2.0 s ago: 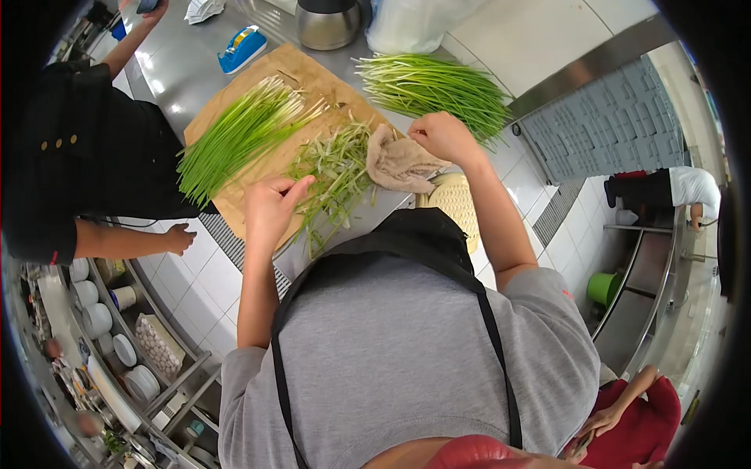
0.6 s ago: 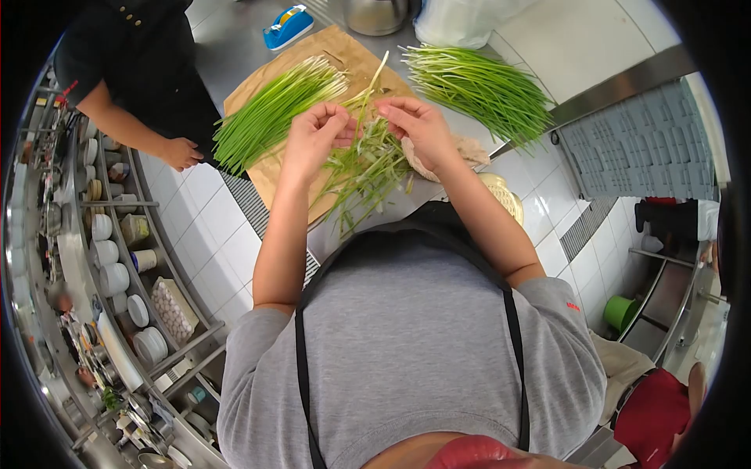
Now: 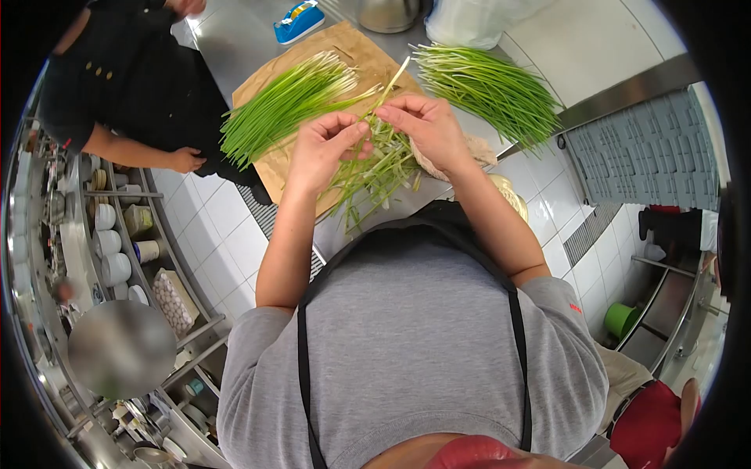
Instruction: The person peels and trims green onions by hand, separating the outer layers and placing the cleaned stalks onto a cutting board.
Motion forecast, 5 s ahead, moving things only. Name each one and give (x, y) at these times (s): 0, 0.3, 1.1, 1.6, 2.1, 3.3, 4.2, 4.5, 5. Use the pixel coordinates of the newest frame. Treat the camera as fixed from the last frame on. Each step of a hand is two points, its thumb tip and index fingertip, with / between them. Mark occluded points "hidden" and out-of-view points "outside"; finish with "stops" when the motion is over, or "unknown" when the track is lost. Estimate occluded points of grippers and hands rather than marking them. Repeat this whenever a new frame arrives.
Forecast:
green onion stalk: (375, 109) (374, 112) (383, 116) (346, 105) (260, 99) (364, 120) (337, 122) (355, 124) (335, 132)
left hand: (361, 124)/(364, 127) (358, 120)/(361, 124) (364, 129)/(366, 121) (343, 92)/(344, 88) (244, 78)/(246, 73) (358, 129)/(359, 123) (332, 128)/(328, 125) (351, 131)/(349, 127) (332, 134)/(330, 133)
right hand: (381, 113)/(378, 113) (387, 116)/(384, 115) (386, 123)/(392, 113) (373, 143)/(378, 137) (397, 136)/(401, 133) (378, 113)/(380, 110) (390, 122)/(390, 116) (375, 127)/(370, 120) (398, 101)/(396, 98)

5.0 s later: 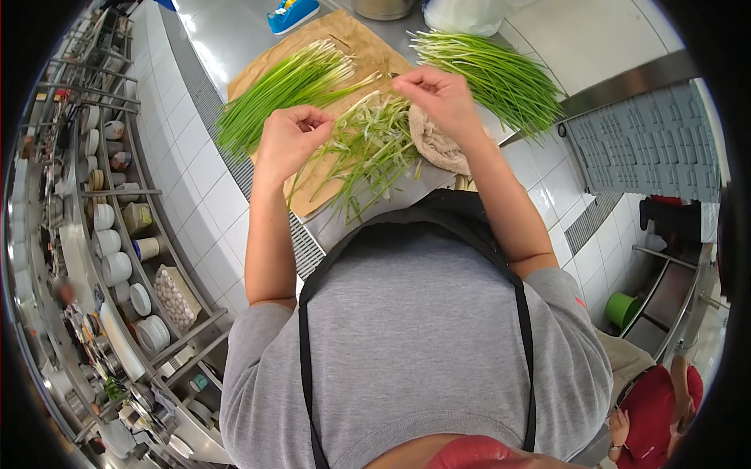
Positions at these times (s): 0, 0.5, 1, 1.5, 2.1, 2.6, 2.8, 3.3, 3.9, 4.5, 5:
green onion stalk: (333, 122) (348, 116) (340, 117) (347, 118) (311, 120) (323, 127) (319, 133) (324, 136) (310, 139) (295, 121) (334, 102)
left hand: (331, 123)/(328, 123) (341, 124)/(338, 121) (334, 125)/(332, 120) (342, 128)/(339, 122) (310, 115)/(313, 113) (332, 130)/(331, 128) (340, 135)/(338, 134) (348, 142)/(347, 141) (335, 142)/(335, 142) (311, 120)/(317, 129) (330, 101)/(346, 108)
right hand: (398, 89)/(396, 86) (370, 110)/(369, 113) (377, 105)/(372, 90) (376, 105)/(384, 101) (396, 107)/(392, 104) (379, 145)/(374, 139) (375, 142)/(369, 137) (381, 124)/(373, 115) (400, 97)/(397, 95) (383, 139)/(378, 131) (455, 124)/(452, 127)

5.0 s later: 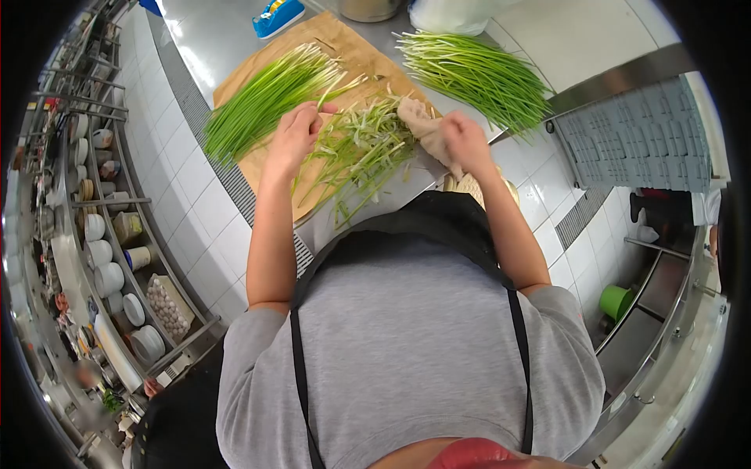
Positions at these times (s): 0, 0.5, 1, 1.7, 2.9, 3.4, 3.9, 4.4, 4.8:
beige cloth: (429, 132) (436, 112) (460, 79) (416, 146) stops
green onion stalk: (319, 107) (407, 85) (404, 97) (389, 84) (483, 72) hidden hidden hidden hidden
left hand: (316, 106)/(331, 112) (403, 87)/(409, 93) (395, 106)/(400, 112) (381, 88)/(388, 95) (368, 148)/(362, 140) (416, 83)/(409, 87) (448, 57)/(439, 54) (435, 40)/(429, 44) (398, 36)/(395, 41)
right hand: (442, 125)/(440, 128) (446, 91)/(429, 90) (499, 57)/(478, 47) (397, 81)/(386, 84) (431, 42)/(431, 38) (468, 50)/(467, 50) (480, 74)/(484, 73) (467, 52)/(466, 47) (462, 51)/(459, 46)

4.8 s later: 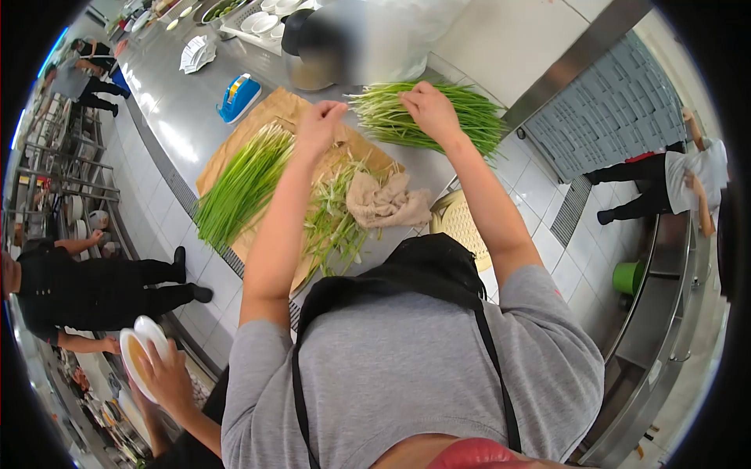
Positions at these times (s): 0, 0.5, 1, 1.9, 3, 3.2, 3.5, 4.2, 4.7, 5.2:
beige cloth: (387, 202) (387, 202) (381, 209) (368, 176) stops
green onion stalk: hidden hidden hidden hidden (301, 173) (304, 175) (311, 163) (345, 181) (295, 178) (297, 171)
left hand: (343, 107)/(342, 110) (321, 201)/(316, 191) (321, 207)/(317, 198) (358, 182)/(355, 161) (294, 179)/(292, 173) (296, 180)/(294, 172) (312, 172)/(308, 167) (340, 200)/(338, 195) (299, 185)/(295, 187) (291, 178)/(300, 175)
right hand: (404, 102)/(402, 97) (336, 197)/(343, 186) (362, 198)/(359, 194) (377, 162)/(369, 149) (348, 182)/(348, 179) (354, 182)/(355, 179) (341, 170)/(342, 168) (353, 142)/(350, 148) (335, 183)/(335, 177) (308, 166)/(302, 160)

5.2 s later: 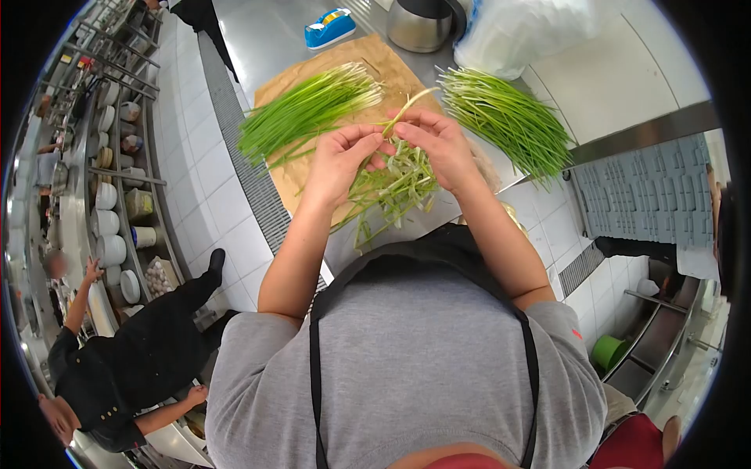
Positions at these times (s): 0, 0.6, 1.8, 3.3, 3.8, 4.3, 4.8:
green onion stalk: (386, 130) (345, 128) (468, 88) hidden hidden hidden hidden
green onion stalk: (350, 138) (350, 138) (350, 138) (388, 125) (374, 152) (371, 134) (335, 126)
left hand: (377, 135)/(387, 136) (337, 128)/(347, 132) (316, 169)/(309, 143) (381, 141)/(385, 140) (367, 163)/(370, 161) (368, 145)/(367, 141) (351, 124)/(347, 114)
right hand: (400, 129)/(394, 120) (492, 71)/(491, 70) (502, 58)/(492, 54) (395, 117)/(385, 114) (438, 83)/(433, 78) (388, 134)/(385, 125) (413, 150)/(403, 137)

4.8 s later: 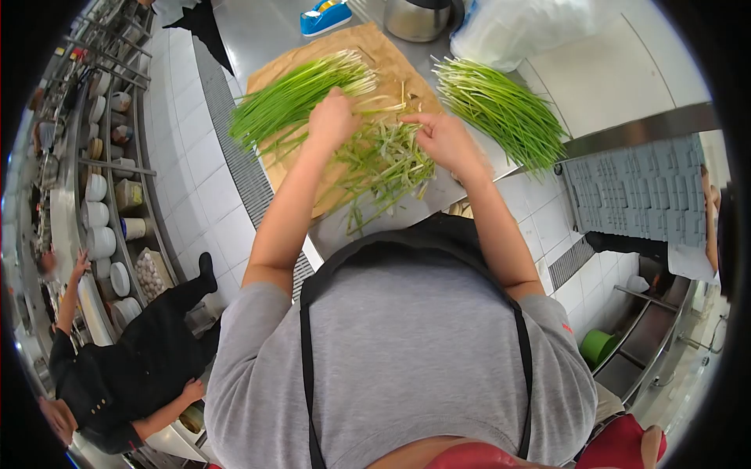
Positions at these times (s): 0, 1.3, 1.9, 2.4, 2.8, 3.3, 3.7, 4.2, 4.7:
green onion stalk: (340, 115) (356, 97) (357, 103) (355, 108) (353, 107) (353, 110) (333, 116) (334, 113) (339, 111)
green onion stalk: hidden (399, 103) (404, 110) (400, 111) (399, 108) (404, 110) (374, 119) (373, 111) (379, 110)
left hand: (356, 114)/(352, 104) (397, 105)/(394, 106) (397, 115)/(389, 110) (393, 117)/(382, 114) (395, 109)/(393, 112) (393, 113)/(391, 119) (368, 119)/(369, 125) (367, 108)/(373, 116) (381, 112)/(378, 114)
right hand: (417, 138)/(407, 126) (411, 98)/(406, 95) (416, 93)/(413, 96) (432, 96)/(428, 97) (413, 106)/(406, 106) (426, 97)/(427, 93) (476, 62)/(475, 61) (402, 92)/(395, 92) (397, 102)/(396, 101)

